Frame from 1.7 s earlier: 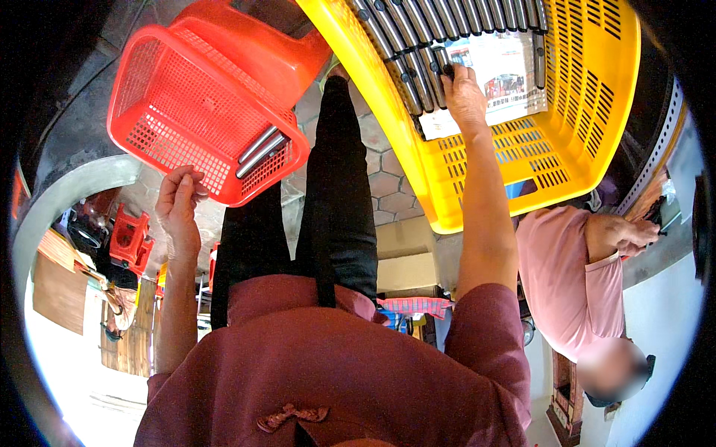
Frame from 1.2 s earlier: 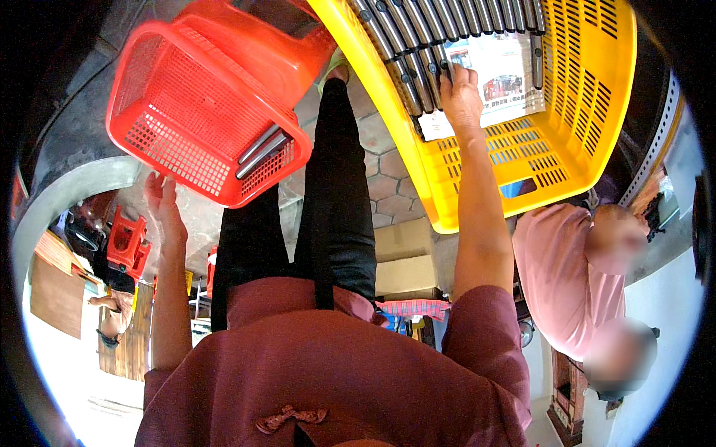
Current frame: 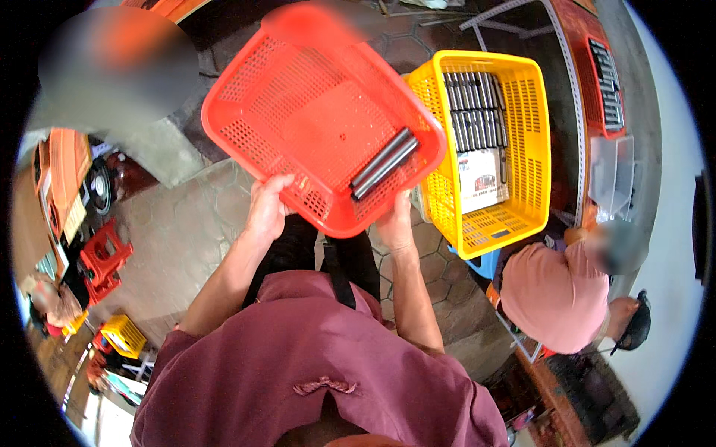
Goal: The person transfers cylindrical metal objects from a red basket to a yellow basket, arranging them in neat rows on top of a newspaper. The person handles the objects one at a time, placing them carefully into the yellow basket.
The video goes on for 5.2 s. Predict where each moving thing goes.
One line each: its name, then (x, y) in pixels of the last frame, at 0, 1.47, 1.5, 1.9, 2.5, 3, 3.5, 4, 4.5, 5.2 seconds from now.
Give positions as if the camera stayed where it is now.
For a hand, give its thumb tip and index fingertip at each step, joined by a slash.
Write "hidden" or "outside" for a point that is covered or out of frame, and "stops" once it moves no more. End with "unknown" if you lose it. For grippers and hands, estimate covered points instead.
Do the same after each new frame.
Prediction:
red perforated plastic basket: (321, 125) (220, 152) (215, 155) (177, 191) (279, 164) (334, 172) (336, 142) (323, 122) (271, 122) (343, 134)
red plastic stool: (352, 132) (352, 132) (352, 132) (338, 125) (265, 74) stops
metal cylinder with black ends: (380, 156) (254, 171) (321, 156) (383, 170) (285, 145) (334, 168) (343, 121) (477, 176) (456, 168) (462, 168)
metal cylinder with black ends: (387, 169) (253, 176) (314, 155) (377, 158) (279, 158) (298, 142) stops
left hand: (287, 171)/(288, 156) (176, 178)/(181, 173) (172, 177)/(177, 172) (151, 211)/(156, 199) (237, 195)/(243, 181) (283, 186)/(293, 177) (290, 137)/(302, 129) (290, 126)/(297, 114) (304, 123)/(304, 116) (346, 125)/(347, 113)
right hand: (410, 186)/(392, 161) (266, 181)/(271, 173) (280, 170)/(287, 162) (364, 159)/(368, 159) (269, 178)/(293, 157) (342, 182)/(334, 154) (374, 139)/(375, 129) (471, 184)/(481, 186) (454, 174)/(461, 172) (513, 169)/(518, 167)

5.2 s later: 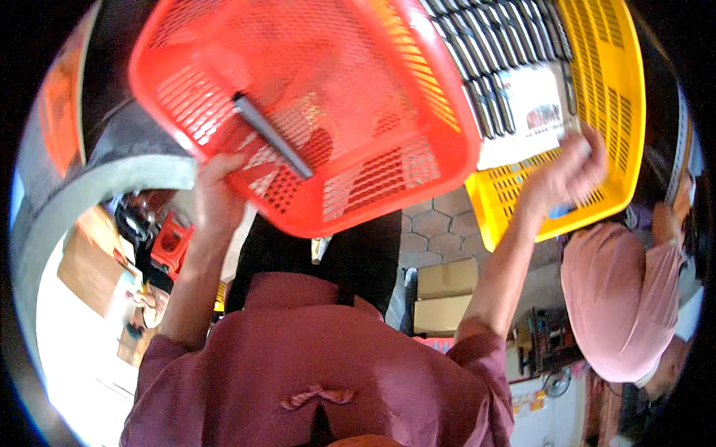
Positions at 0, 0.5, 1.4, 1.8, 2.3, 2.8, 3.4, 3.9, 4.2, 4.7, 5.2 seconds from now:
red perforated plastic basket: (302, 106) (288, 84) (248, 106) (244, 119) (228, 133) (208, 159) outside hidden hidden hidden hidden
metal cylinder with black ends: (272, 135) (271, 105) (522, 110) (522, 102) (508, 100) (505, 97) hidden hidden hidden hidden hidden
left hand: (237, 157)/(247, 122) (251, 160)/(252, 132) (210, 164)/(220, 138) (213, 171)/(224, 146) (211, 183)/(220, 159) (195, 218)/(202, 192) (139, 137)/(159, 84) unknown
right hand: (577, 139)/(587, 133) (287, 121)/(292, 99) (539, 112)/(530, 112) (527, 109)/(534, 100) (505, 102)/(515, 99) (502, 98)/(512, 95) (555, 115)/(530, 56) unknown

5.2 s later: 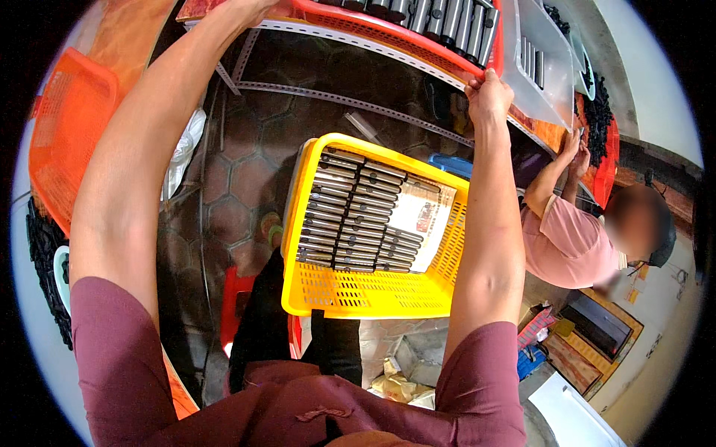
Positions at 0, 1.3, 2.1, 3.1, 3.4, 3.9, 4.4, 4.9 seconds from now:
red basket full of metal cylinders: (403, 25) (376, 43) (314, 251) (327, 311) (319, 302) (322, 302) stops
metal cylinder with black ends: hidden hidden hidden hidden hidden hidden (365, 254) (462, 252)
left hand: outside outside (175, 292)/(188, 276) (282, 364)/(297, 360) (281, 364)/(292, 356) (280, 363)/(293, 358) (308, 389)/(301, 385) (467, 249)/(452, 239)
right hand: (490, 69)/(483, 71) (511, 59)/(490, 66) (458, 217)/(425, 201) (406, 240)/(393, 231) (368, 230)/(359, 221) (369, 232)/(366, 213) (363, 263)/(371, 247) (470, 263)/(462, 243)

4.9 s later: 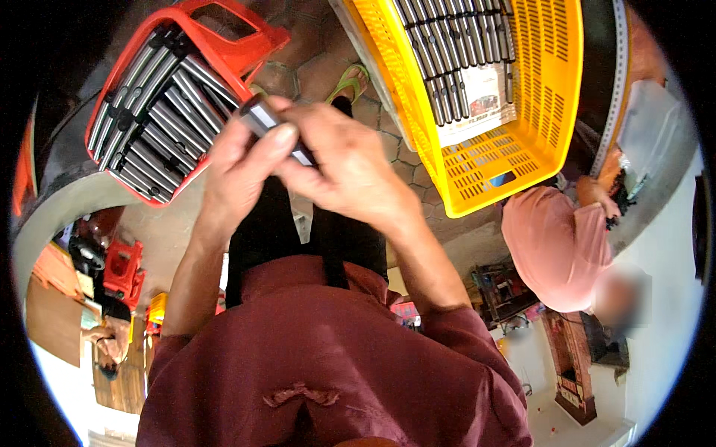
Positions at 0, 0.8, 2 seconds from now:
metal cylinder with black ends: (277, 132) (463, 86) hidden
left hand: (283, 130)/(287, 108) (381, 143)/(377, 143) (260, 186)/(257, 175)
right hand: (280, 160)/(283, 114) (461, 88)/(468, 84) (259, 78)/(250, 58)

